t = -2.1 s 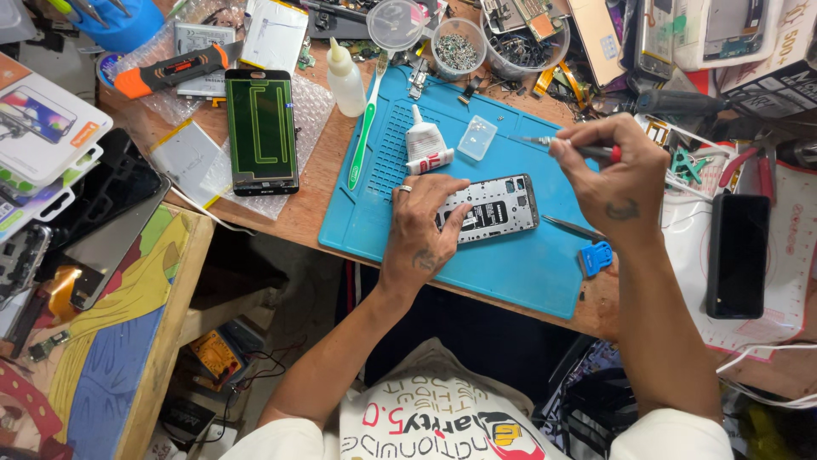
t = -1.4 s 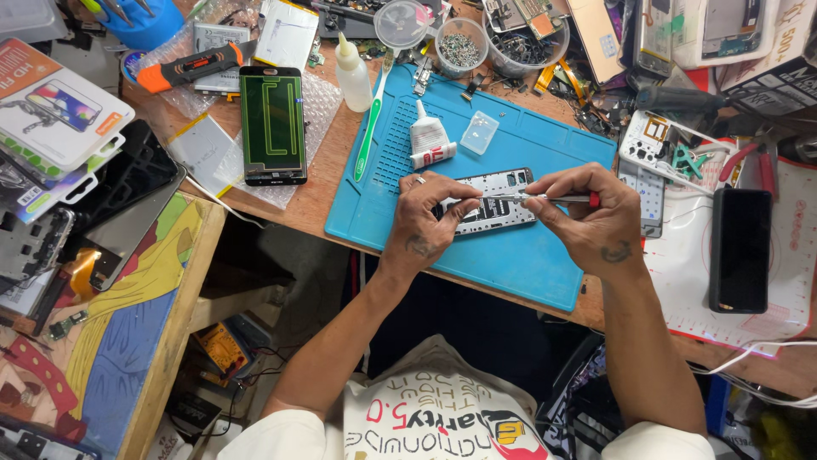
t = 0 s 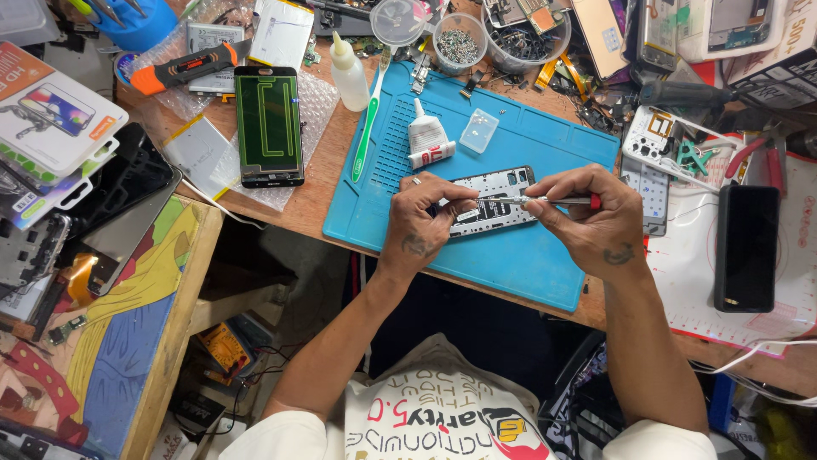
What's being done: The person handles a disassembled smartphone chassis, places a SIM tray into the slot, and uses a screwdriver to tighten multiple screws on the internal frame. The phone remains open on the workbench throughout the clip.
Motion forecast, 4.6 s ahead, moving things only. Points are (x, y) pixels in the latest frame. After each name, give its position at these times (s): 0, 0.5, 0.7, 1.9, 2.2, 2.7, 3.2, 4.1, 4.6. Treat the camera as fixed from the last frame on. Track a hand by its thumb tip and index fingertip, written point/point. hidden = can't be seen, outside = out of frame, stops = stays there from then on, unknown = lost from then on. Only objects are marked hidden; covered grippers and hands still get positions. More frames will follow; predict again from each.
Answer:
left hand: (475, 205)/(476, 195) (470, 202)/(474, 198) (470, 204)/(474, 198) (474, 206)/(477, 197) (478, 209)/(478, 200) (482, 211)/(476, 203) (482, 212)/(476, 206) (483, 215)/(477, 210) (483, 216)/(476, 213)

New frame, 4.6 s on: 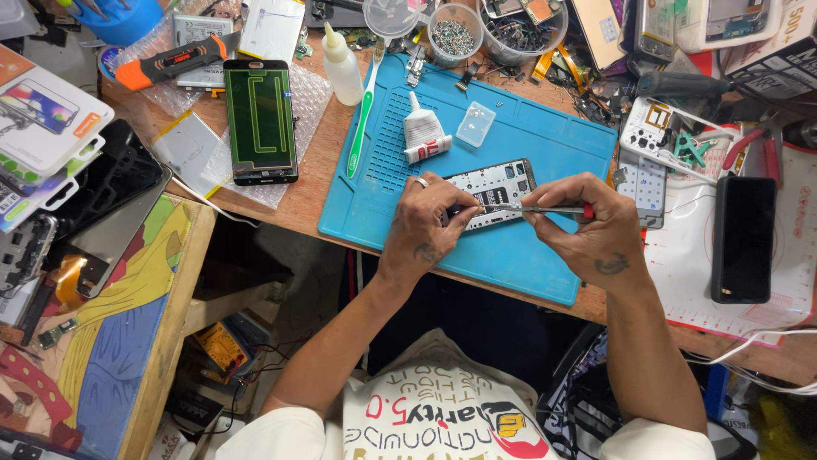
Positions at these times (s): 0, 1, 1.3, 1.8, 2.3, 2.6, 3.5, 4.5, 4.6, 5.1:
precision screwdriver with red cap: (546, 210) (553, 207) (546, 205) (585, 217) (583, 219) (579, 218) (551, 212) (546, 215) (547, 215) (573, 220)
left hand: (482, 213)/(475, 210) (482, 215)/(477, 209) (482, 213)/(475, 212) (474, 196)/(470, 193) (463, 183)/(463, 180) (464, 184)/(462, 182) (467, 189)/(464, 186) (468, 191)/(464, 187) (468, 191)/(464, 187) (471, 200)/(468, 193)
right hand: (529, 214)/(547, 203) (535, 212)/(554, 202) (531, 212)/(549, 201) (568, 217)/(586, 208) (575, 222)/(586, 211) (569, 221)/(579, 209) (540, 209)/(552, 192) (547, 211)/(556, 190) (543, 213)/(560, 190) (555, 215)/(572, 207)

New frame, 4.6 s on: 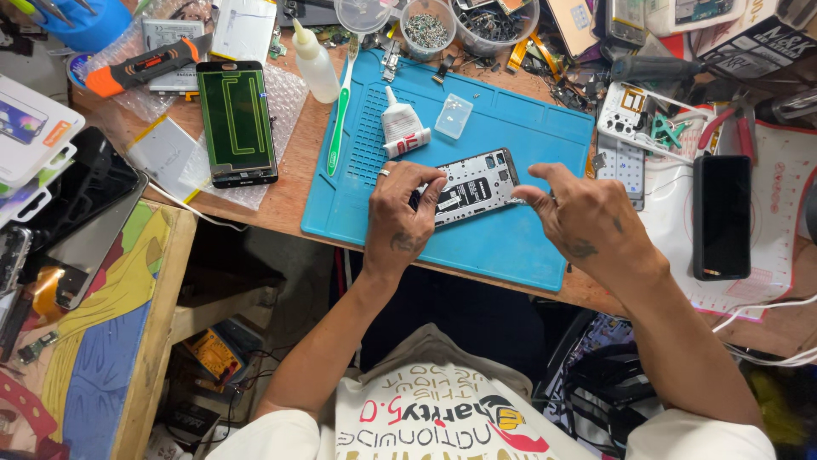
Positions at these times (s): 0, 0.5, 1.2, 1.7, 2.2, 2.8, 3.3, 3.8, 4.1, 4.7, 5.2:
precision screwdriver with red cap: (523, 201) (548, 204) (530, 206) (527, 202) (527, 202) (524, 206) (536, 207) (527, 206) (519, 203) (517, 203) (504, 205)
left hand: (444, 181)/(440, 178) (448, 190)/(445, 183) (459, 200)/(450, 197) (457, 204)/(455, 201) (457, 203)/(454, 201) (463, 207)/(459, 197) (431, 177)/(439, 167) (425, 179)/(439, 167) stops
right hand: (519, 199)/(535, 175) (530, 200)/(546, 191) (512, 202)/(530, 192) (510, 210)/(519, 193) (510, 206)/(520, 188) (501, 209)/(524, 190) (522, 211)/(537, 194) (512, 212)/(522, 191) (506, 210)/(512, 190) (507, 213)/(513, 191) (490, 210)/(504, 180)

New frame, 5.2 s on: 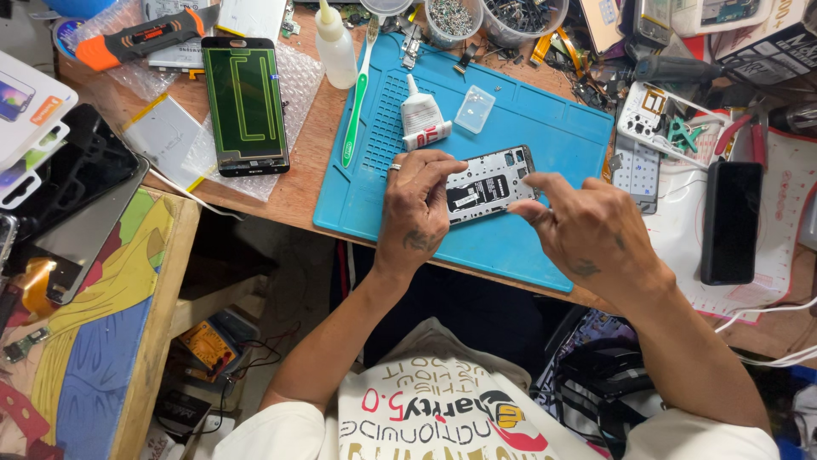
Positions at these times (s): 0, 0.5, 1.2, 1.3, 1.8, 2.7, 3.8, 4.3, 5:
precision screwdriver with red cap: (529, 208) (523, 207) (527, 207) (542, 205) (534, 207) (550, 104) (558, 181) (554, 184) (544, 196)
left hand: (446, 180)/(462, 169) (437, 183)/(462, 166) (433, 183)/(459, 164) (433, 183)/(460, 164) (432, 185)/(459, 166) (433, 185)/(457, 166) (474, 192)/(473, 179) (469, 193)/(471, 186) (474, 200)/(476, 192)
right hand: (513, 212)/(529, 182) (520, 207)/(529, 190) (521, 203)/(533, 186) (531, 206)/(540, 181) (522, 206)/(528, 187) (532, 103)/(550, 98) (538, 183)/(560, 174) (535, 188)/(556, 175) (518, 200)/(538, 184)

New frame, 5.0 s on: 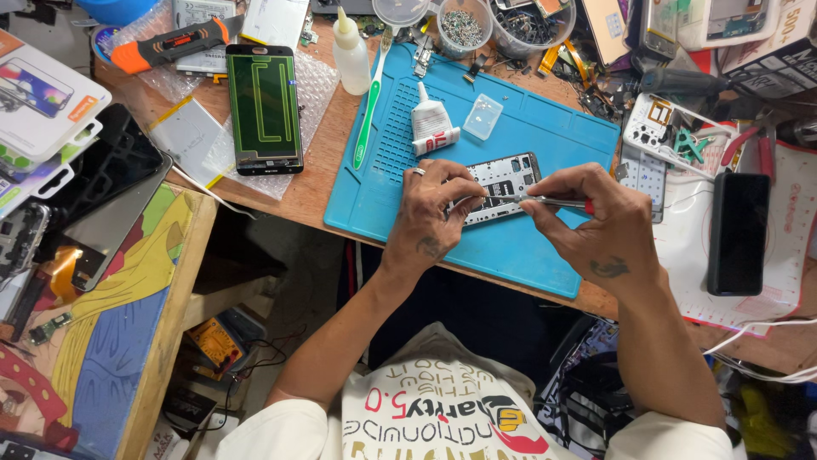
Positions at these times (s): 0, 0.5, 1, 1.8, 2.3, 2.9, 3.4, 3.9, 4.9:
precision screwdriver with red cap: (551, 201) (543, 216) (525, 215) (520, 216) (515, 216) (565, 116) (573, 122) (552, 192) (534, 217)
left hand: (482, 204)/(485, 195) (452, 185)/(474, 174) (450, 185)/(475, 173) (446, 187)/(471, 173) (443, 188)/(470, 174) (447, 184)/(468, 171) (462, 179)/(466, 170) (476, 192)/(476, 174) (427, 196)/(462, 156)
right hand: (526, 204)/(546, 188) (521, 222)/(535, 208) (509, 223)/(520, 180) (504, 214)/(512, 182) (500, 221)/(512, 211) (547, 111)/(561, 110) (555, 114)/(571, 112) (530, 190)/(547, 183) (514, 224)/(522, 209)

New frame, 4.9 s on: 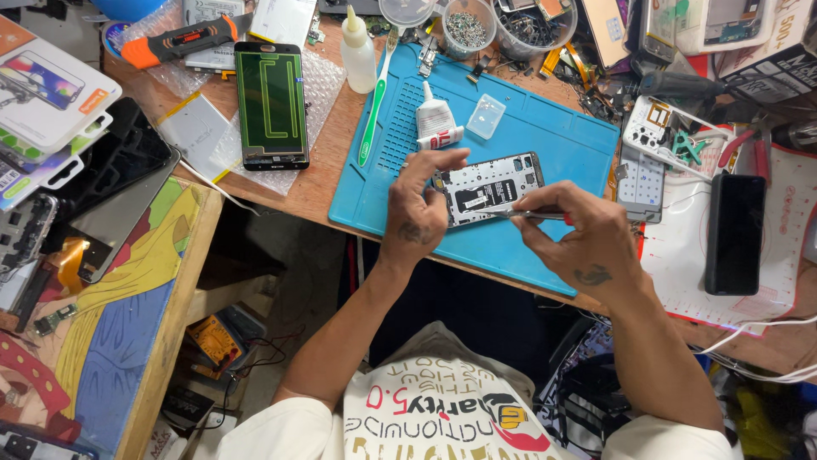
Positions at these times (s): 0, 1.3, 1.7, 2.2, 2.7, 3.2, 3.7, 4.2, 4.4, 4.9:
precision screwdriver with red cap: (536, 215) (500, 224) (497, 220) (492, 222) (480, 218) (569, 113) (568, 115) (556, 187) (554, 191) (552, 193)
left hand: (430, 194)/(466, 154) (428, 187)/(459, 158) (430, 188)/(461, 160) (429, 187)/(459, 159) (429, 187)/(461, 160) (434, 185)/(463, 160) (449, 176)/(463, 160) (477, 190)/(478, 172) (473, 189)/(477, 181) (477, 199)/(479, 192)
right hand: (517, 222)/(525, 206) (491, 233)/(495, 222) (478, 228)/(492, 192) (470, 226)/(486, 204) (473, 224)/(473, 205) (557, 110)/(566, 107) (558, 107)/(568, 103) (538, 188)/(554, 184) (538, 192)/(550, 187) (526, 194)/(546, 178)

